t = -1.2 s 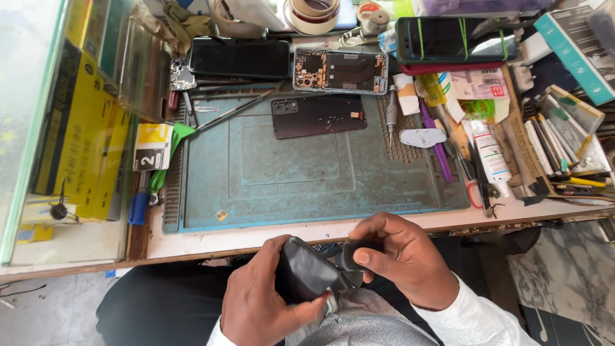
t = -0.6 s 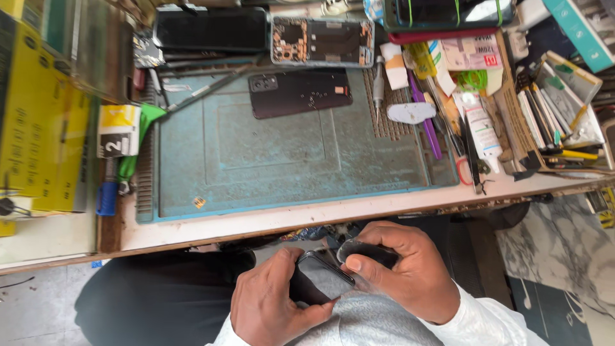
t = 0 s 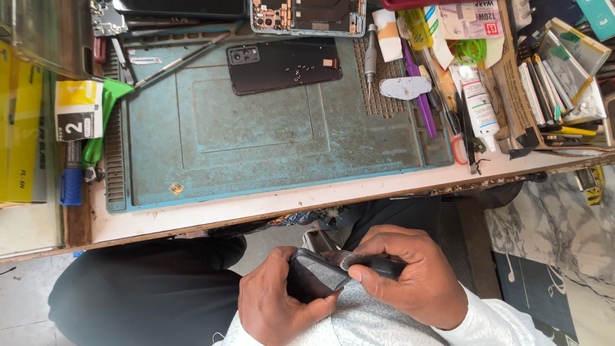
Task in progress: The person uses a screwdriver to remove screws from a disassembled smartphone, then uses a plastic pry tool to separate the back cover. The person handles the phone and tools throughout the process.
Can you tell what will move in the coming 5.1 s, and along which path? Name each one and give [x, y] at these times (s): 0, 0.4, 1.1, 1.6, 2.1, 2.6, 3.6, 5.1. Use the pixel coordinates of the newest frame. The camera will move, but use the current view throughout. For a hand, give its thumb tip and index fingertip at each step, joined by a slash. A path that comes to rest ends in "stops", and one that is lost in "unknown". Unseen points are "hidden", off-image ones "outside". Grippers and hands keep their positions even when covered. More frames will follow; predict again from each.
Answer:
black smartphone: [315, 277] [319, 277] [331, 280] [337, 283] [336, 162] [327, 140] [323, 150] [271, 165]
black pry tool: [373, 264] [375, 268] [370, 273] [361, 270] [393, 130] [384, 122] [360, 127] [282, 155]
left hand: [338, 289]/[297, 252] [337, 294]/[300, 255] [346, 304]/[321, 254] [348, 310]/[324, 266] [321, 200]/[321, 134] [328, 183]/[320, 116] [324, 186]/[311, 130] [275, 177]/[270, 146]
right hand: [357, 277]/[354, 266] [359, 278]/[356, 267] [349, 274]/[348, 256] [350, 273]/[346, 257] [366, 136]/[375, 129] [361, 126]/[369, 126] [350, 130]/[346, 117] [278, 160]/[263, 144]

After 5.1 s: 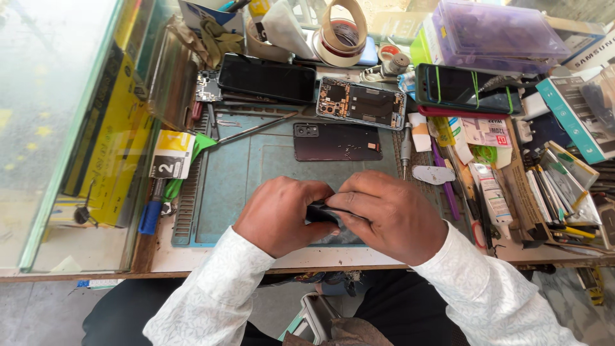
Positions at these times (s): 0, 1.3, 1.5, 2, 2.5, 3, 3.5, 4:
black smartphone: [330, 221] [307, 215] [323, 205] [351, 182] [351, 180] [350, 182] [353, 183] [366, 181]
black pry tool: [347, 213] [323, 206] [343, 190] [398, 163] [405, 146] [399, 145] [403, 147] [430, 159]
left hand: [332, 232]/[330, 205] [321, 231]/[315, 205] [323, 212]/[316, 179] [374, 162]/[361, 135] [372, 163]/[365, 135] [372, 166]/[366, 139] [378, 167]/[370, 140] [398, 166]/[380, 159]
right hand: [342, 217]/[334, 203] [316, 210]/[306, 197] [327, 191]/[321, 177] [380, 159]/[380, 153] [383, 141]/[384, 123] [392, 145]/[381, 123] [398, 148]/[387, 128] [403, 156]/[405, 141]

